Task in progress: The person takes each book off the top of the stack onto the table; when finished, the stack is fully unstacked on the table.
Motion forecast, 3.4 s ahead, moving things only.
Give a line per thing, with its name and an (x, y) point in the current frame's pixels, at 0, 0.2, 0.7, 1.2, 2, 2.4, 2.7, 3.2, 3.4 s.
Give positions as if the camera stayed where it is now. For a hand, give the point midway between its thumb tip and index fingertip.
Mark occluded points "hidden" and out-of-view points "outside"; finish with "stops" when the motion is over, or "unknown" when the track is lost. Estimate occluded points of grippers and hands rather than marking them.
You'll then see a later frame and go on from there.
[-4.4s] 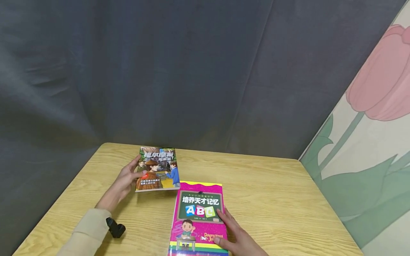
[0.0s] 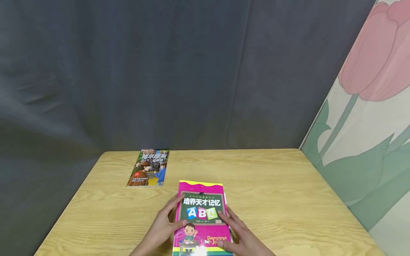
magenta ABC book: (202, 220) (202, 220) (199, 222) (194, 220) (191, 206) (192, 194) (195, 188) (191, 173) (191, 173)
left hand: (191, 207) (188, 206) (187, 209) (180, 206) (178, 189) (176, 179) (179, 173) (174, 160) (174, 160)

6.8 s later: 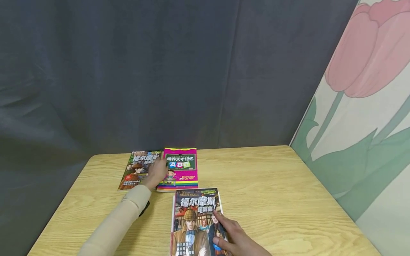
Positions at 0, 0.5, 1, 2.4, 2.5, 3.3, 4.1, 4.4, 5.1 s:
dark Sherlock Holmes book with detective in tan coat: (198, 225) (198, 225) (198, 225) (198, 225) (199, 226) (214, 227) (225, 210) (224, 181) (216, 166)
left hand: (173, 165) (180, 172) (179, 171) (184, 223) (184, 223) (182, 223) (185, 223) stops
right hand: (218, 222) (219, 223) (218, 223) (220, 224) (220, 224) (229, 213) (239, 194) (240, 171) (230, 155)

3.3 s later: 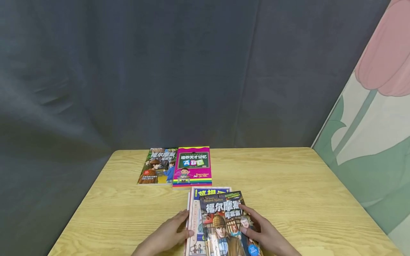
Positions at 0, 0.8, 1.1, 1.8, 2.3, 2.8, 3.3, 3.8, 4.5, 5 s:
dark Sherlock Holmes book with detective in tan coat: (228, 228) (239, 211) (239, 182) (231, 166) stops
cream book with blue and yellow title: (199, 217) (199, 217) (199, 217) (199, 217) (199, 217) (199, 217) (199, 217) (199, 217) (217, 211) (228, 208)
right hand: (243, 215) (254, 196) (256, 173) (246, 155) (243, 156) (243, 158) (243, 158) (242, 167) (235, 201) (243, 198)

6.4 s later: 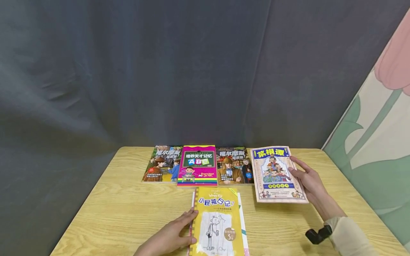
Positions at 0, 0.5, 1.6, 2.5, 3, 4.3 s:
cream book with blue and yellow title: (276, 174) (275, 168) (267, 164) stops
right hand: (295, 161) (293, 159) (285, 156) (275, 156) (236, 199) (237, 203)

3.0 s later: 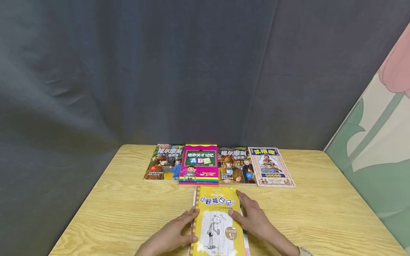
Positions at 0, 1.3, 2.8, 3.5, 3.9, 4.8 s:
yellow Wimpy Kid book: (218, 222) (225, 221) (225, 226) (227, 225) (233, 227) (246, 228)
right hand: (238, 198) (238, 203) (236, 212) (240, 211) (246, 212) (262, 210)

